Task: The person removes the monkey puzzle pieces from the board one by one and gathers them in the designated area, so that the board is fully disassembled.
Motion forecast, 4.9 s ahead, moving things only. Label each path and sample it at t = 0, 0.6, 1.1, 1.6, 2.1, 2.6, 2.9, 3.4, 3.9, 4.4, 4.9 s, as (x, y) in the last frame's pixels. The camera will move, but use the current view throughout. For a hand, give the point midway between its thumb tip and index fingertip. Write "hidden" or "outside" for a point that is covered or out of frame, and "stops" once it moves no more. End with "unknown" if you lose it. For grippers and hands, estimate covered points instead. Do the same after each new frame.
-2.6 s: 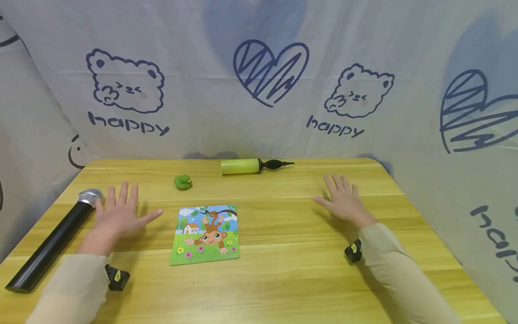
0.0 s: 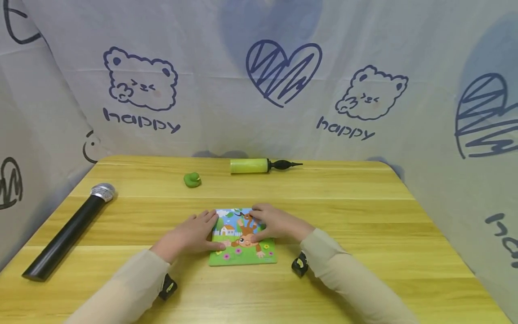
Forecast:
monkey puzzle board: (243, 237) (253, 241) stops
cloud and leaf puzzle piece: (225, 217) (225, 217) (225, 217) (233, 221) (232, 218) (235, 218) (258, 206) (296, 203) (300, 205) stops
right hand: (247, 222) (254, 224) (232, 222) (228, 224) (229, 219) (237, 208) (257, 198) (293, 194) (297, 196) stops

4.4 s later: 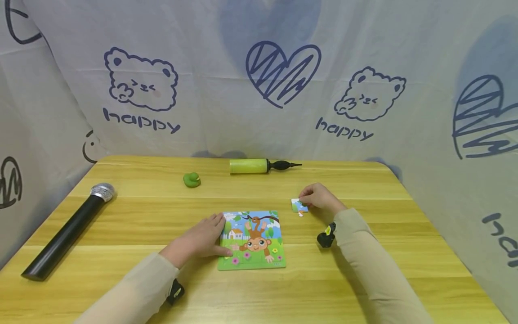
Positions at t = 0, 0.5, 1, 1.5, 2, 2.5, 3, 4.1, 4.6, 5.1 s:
monkey tail puzzle piece: (252, 219) (252, 219) (252, 219) (252, 219) (249, 219) (250, 217) (251, 217) (319, 206) (329, 206) (329, 207)
right hand: (296, 197) (297, 198) (278, 198) (249, 220) (242, 223) (242, 222) (250, 214) (316, 197) (324, 198) (324, 199)

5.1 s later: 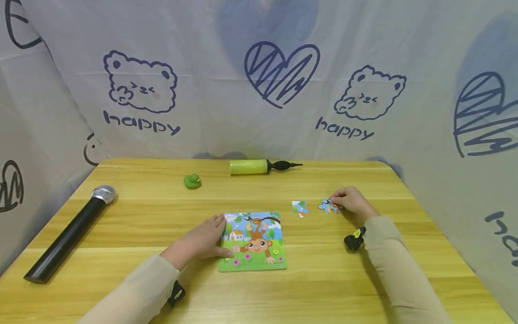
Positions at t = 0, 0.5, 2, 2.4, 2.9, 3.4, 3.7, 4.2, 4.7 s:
tree branch puzzle piece: (272, 221) (272, 221) (272, 221) (272, 221) (270, 223) (270, 221) (270, 220) (274, 215) (314, 205)
right hand: (325, 198) (325, 198) (276, 211) (262, 226) (262, 227) (260, 222) (260, 221) (272, 207) (314, 196)

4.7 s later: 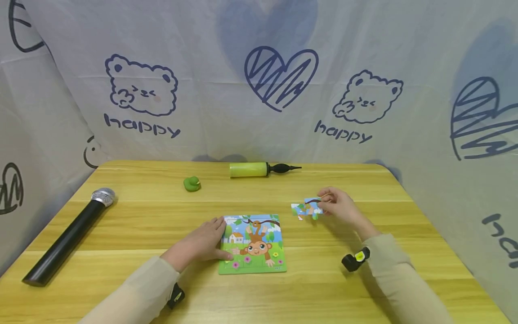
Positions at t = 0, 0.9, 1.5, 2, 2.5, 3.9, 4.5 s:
tree branch puzzle piece: (313, 207) (363, 210) stops
right hand: (313, 198) (359, 200) (360, 202) (357, 197) (320, 195) (239, 235) (239, 234)

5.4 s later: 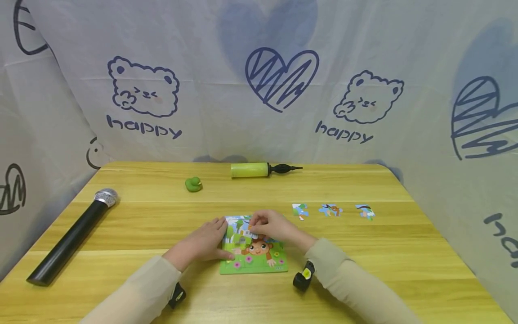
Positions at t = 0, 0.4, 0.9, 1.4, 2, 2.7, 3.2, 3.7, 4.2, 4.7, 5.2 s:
house and fence puzzle piece: (242, 236) (277, 231) (307, 236) (310, 238) stops
monkey face puzzle piece: (256, 246) (256, 246) (256, 246) (256, 246) (256, 246) (256, 246) (256, 246) (254, 242) (255, 242) (256, 241) (280, 235)
right hand: (249, 225) (278, 222) (305, 227) (307, 228) (304, 226) (271, 228) (253, 235) (252, 235) (251, 232) (256, 226) (284, 222)

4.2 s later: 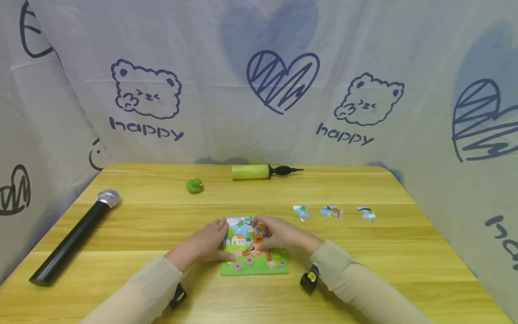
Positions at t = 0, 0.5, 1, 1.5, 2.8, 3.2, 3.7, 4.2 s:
monkey face puzzle piece: (256, 243) (257, 242) (281, 236) (322, 234) (344, 240) stops
right hand: (252, 233) (257, 227) (285, 223) (322, 221) (339, 228) (334, 224) (307, 222) (279, 234)

